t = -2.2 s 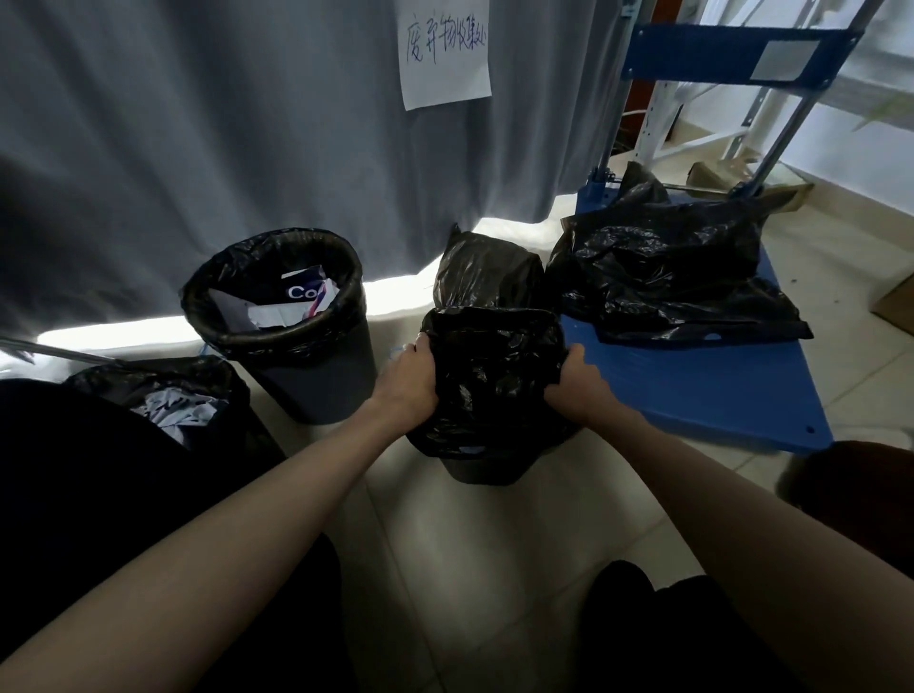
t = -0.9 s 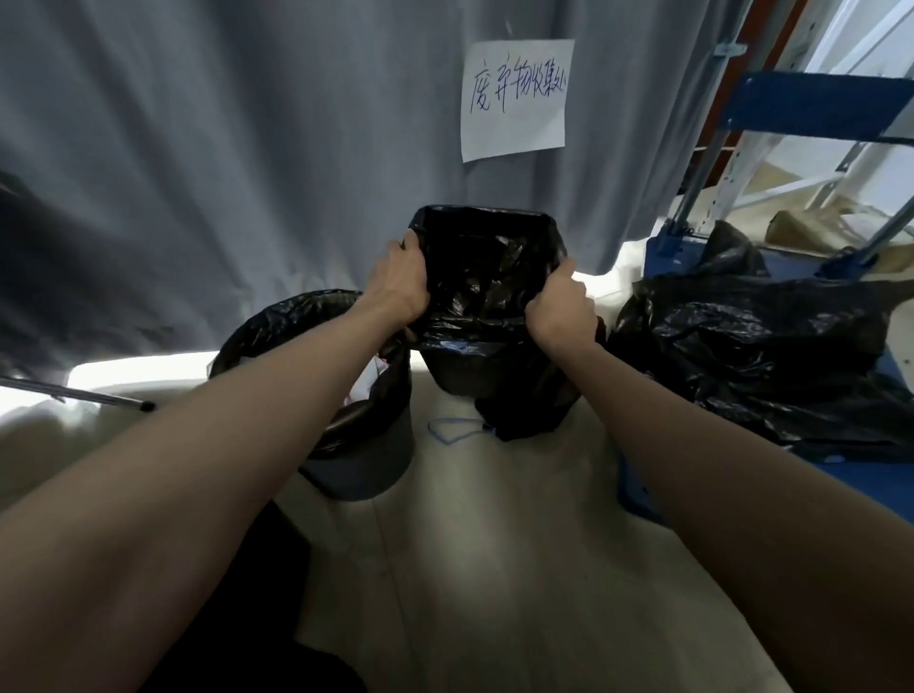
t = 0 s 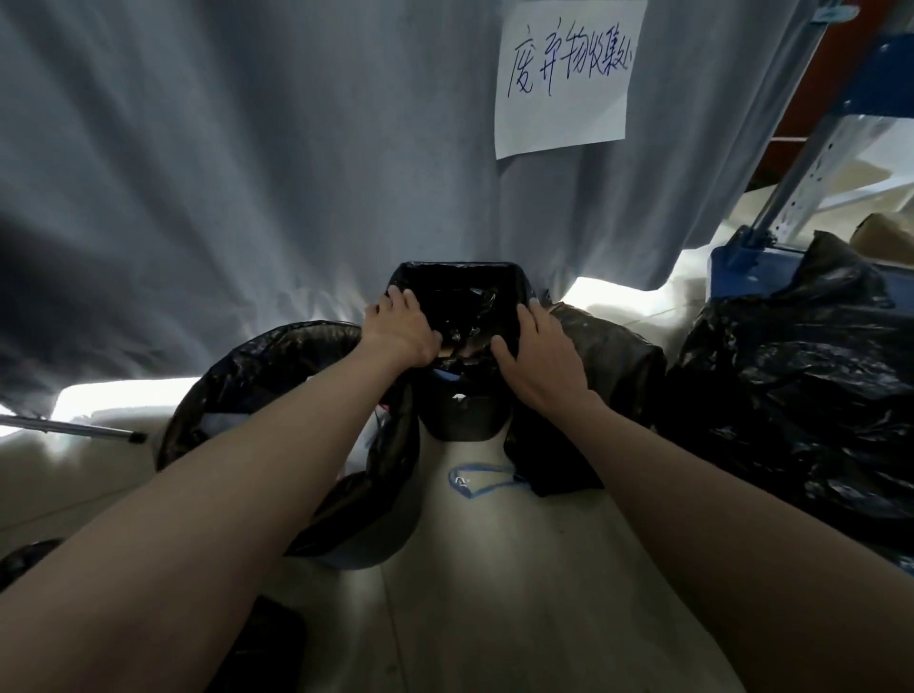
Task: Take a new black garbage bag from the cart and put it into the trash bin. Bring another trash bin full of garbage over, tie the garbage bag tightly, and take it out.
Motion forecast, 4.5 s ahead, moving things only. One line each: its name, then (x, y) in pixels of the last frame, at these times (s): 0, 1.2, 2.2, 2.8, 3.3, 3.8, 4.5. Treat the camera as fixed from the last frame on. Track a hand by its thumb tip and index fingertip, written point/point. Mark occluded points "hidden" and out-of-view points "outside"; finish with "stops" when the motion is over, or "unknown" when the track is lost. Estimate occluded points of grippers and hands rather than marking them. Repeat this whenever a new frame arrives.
square trash bin with black liner: (461, 343) (445, 326) (434, 335) stops
round gray trash bin with white rim: (336, 479) (336, 479) (343, 481) (469, 546) (579, 587) stops
filled black garbage bag with blue drawstring: (293, 414) (293, 414) (306, 457) (463, 553) (622, 645) (621, 621) (614, 623)
left hand: (437, 332)/(402, 286) (416, 316)/(381, 278) (235, 463)/(184, 413) (353, 543)/(345, 504) (510, 594)/(486, 543) (557, 531)/(558, 438) (595, 488)/(607, 475)
right hand: (496, 336)/(524, 304) (480, 337)/(495, 291) (380, 459)/(410, 407) (549, 593)/(589, 518) (755, 684)/(800, 619) (750, 515)/(729, 470) (687, 521)/(665, 523)

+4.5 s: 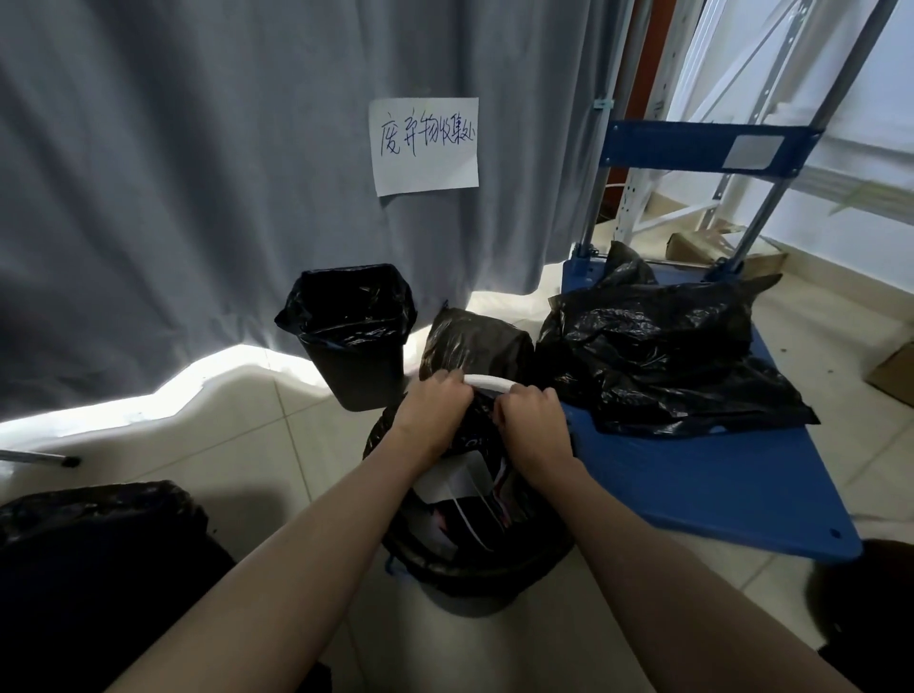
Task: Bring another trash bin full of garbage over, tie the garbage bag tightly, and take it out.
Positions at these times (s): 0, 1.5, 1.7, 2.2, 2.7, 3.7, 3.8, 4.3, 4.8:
filled black garbage bag with blue drawstring: (474, 483) (472, 480) (475, 481) (473, 478) (466, 483) (448, 489) (448, 491) (470, 475) (472, 475)
left hand: (452, 395)/(462, 389) (376, 399)/(381, 393) (385, 411)/(381, 391) (368, 448)/(366, 438) (370, 425)/(380, 395) (406, 493)/(400, 498) (428, 521)/(414, 527) (420, 517)/(419, 513) (431, 507)/(434, 515)
right hand: (510, 407)/(500, 414) (568, 424)/(576, 417) (573, 419)/(582, 411) (582, 486)/(580, 460) (566, 464)/(552, 424) (486, 535)/(477, 521) (480, 535)/(478, 529) (521, 479)/(512, 480) (549, 516)/(540, 502)

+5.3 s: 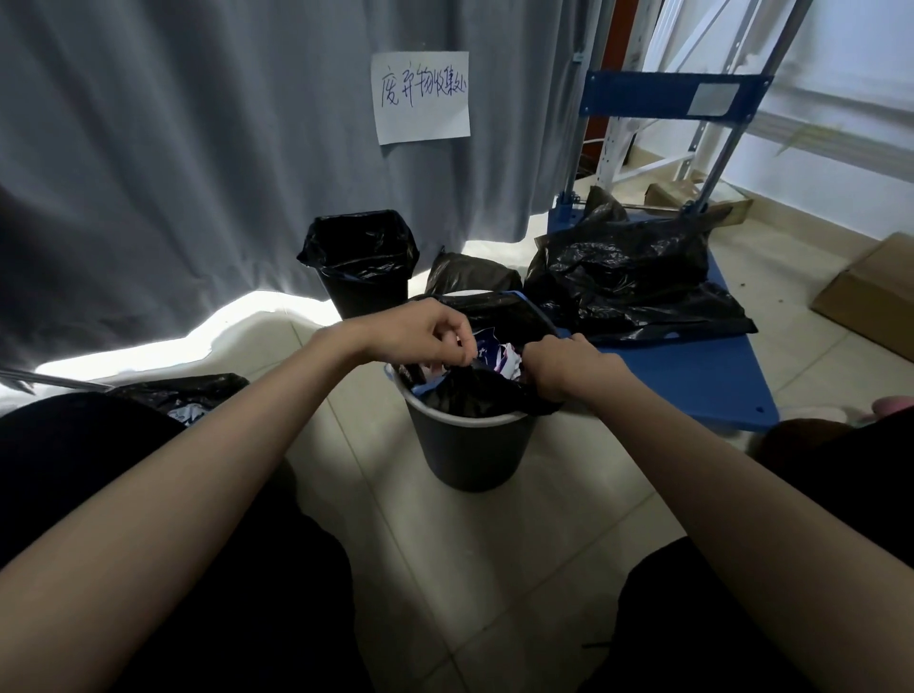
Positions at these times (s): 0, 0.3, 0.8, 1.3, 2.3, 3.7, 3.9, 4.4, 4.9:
left hand: (464, 359)/(469, 360) (473, 310)/(476, 305) (487, 304)/(493, 283) (471, 274)/(468, 269) (482, 287)/(468, 271) (476, 211)/(472, 210) (492, 216)/(487, 216) (471, 297)/(466, 289) (457, 312)/(455, 309)
right hand: (537, 372)/(531, 370) (524, 299)/(526, 290) (503, 295)/(510, 278) (525, 254)/(516, 258) (504, 222)/(497, 228) (484, 302)/(493, 291) (466, 270)/(469, 265) (484, 266)/(488, 268) (494, 266)/(498, 270)

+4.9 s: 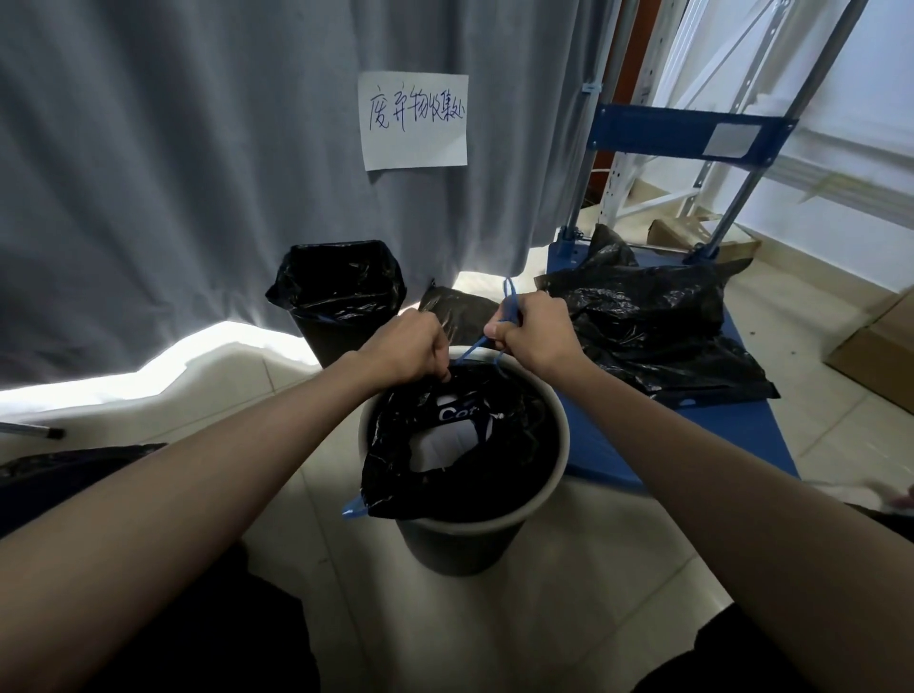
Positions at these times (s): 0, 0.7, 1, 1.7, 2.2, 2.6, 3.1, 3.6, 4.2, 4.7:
filled black garbage bag with blue drawstring: (458, 440) (455, 438) (454, 438) (458, 442) (455, 455) (456, 465) (451, 463) (447, 458) (453, 457) (462, 450)
left hand: (443, 380)/(441, 378) (495, 328)/(486, 307) (477, 304)/(473, 300) (443, 293)/(439, 277) (418, 491)/(368, 476) (396, 454)/(396, 442) (425, 418)/(428, 413) (420, 345)/(417, 343) (422, 418)/(424, 378) (432, 439)/(422, 434)
right hand: (489, 330)/(495, 337) (470, 291)/(479, 292) (474, 272)/(490, 295) (492, 397)/(506, 383) (462, 407)/(472, 407) (429, 449)/(447, 448) (438, 444)/(451, 438) (468, 461)/(487, 448) (447, 376)/(451, 385) (489, 331)/(483, 360)

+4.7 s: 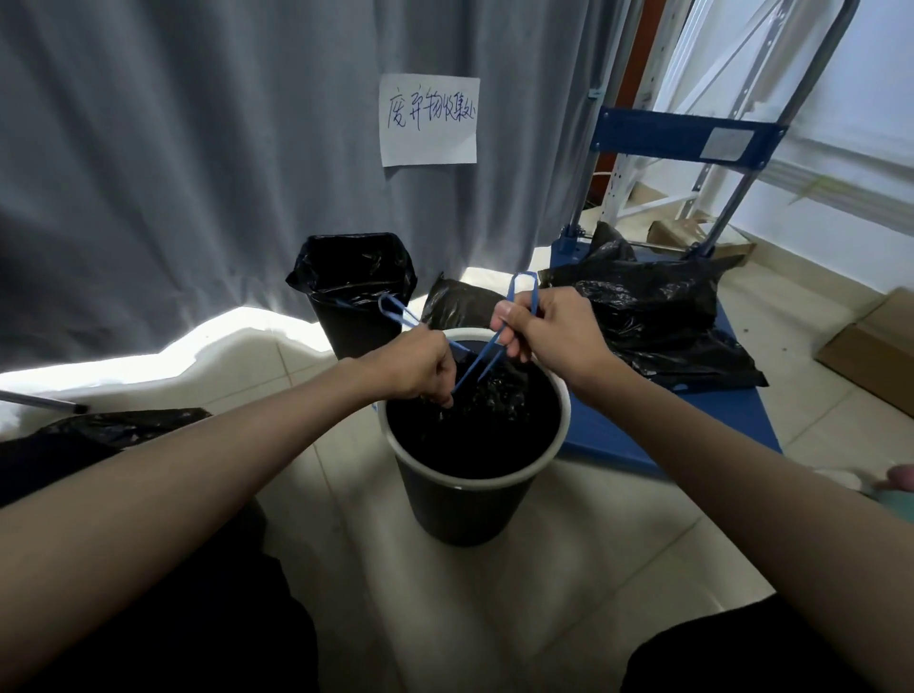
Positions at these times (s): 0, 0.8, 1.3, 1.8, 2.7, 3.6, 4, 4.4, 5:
left hand: (446, 405)/(438, 400) (436, 343)/(447, 335) (431, 324)/(428, 330) (481, 266)/(477, 281) (490, 319)/(483, 305) (496, 339)/(493, 320) (509, 330)/(496, 321) (483, 340)/(477, 327) (515, 341)/(510, 338)
right hand: (502, 304)/(496, 329) (518, 298)/(496, 318) (527, 273)/(525, 301) (520, 270)/(518, 288) (493, 298)/(479, 317) (499, 299)/(487, 309) (521, 305)/(506, 308) (518, 308)/(506, 307) (515, 305)/(503, 318)

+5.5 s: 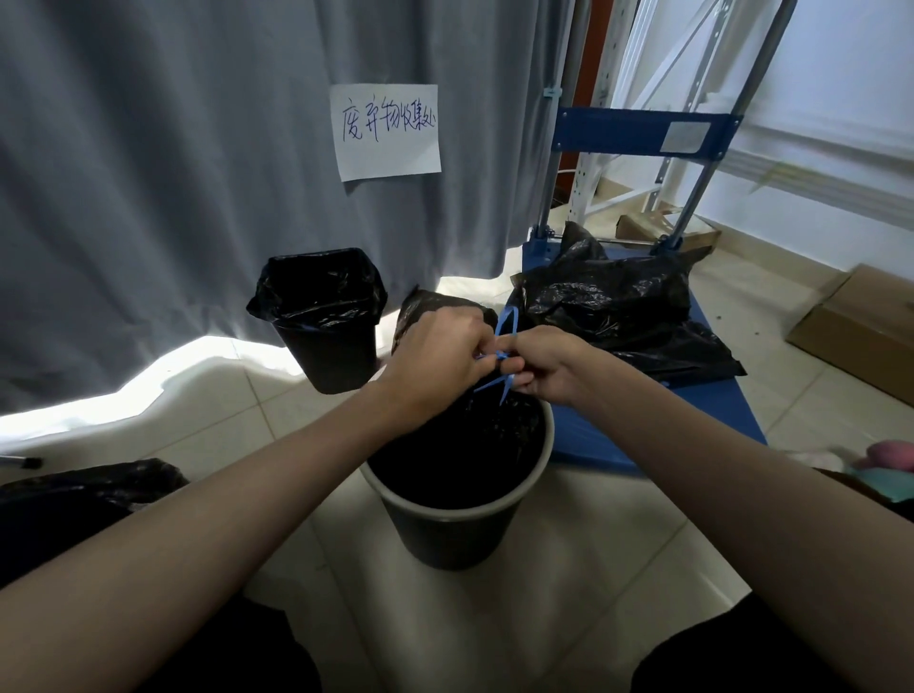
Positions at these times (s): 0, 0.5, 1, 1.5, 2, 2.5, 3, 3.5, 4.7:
left hand: (500, 354)/(485, 358) (502, 355)/(503, 350) (484, 343)/(483, 345) (470, 334)/(473, 335) (467, 341)/(468, 338) (466, 338)/(469, 336) (464, 343)/(464, 343) (452, 342)/(452, 338) (423, 328)/(431, 329)
right hand: (495, 347)/(485, 346) (484, 354)/(489, 355) (481, 315)/(489, 319) (473, 352)/(468, 339) (475, 360)/(481, 339) (474, 350)/(486, 330) (486, 360)/(481, 327) (443, 353)/(467, 350) (501, 338)/(509, 354)

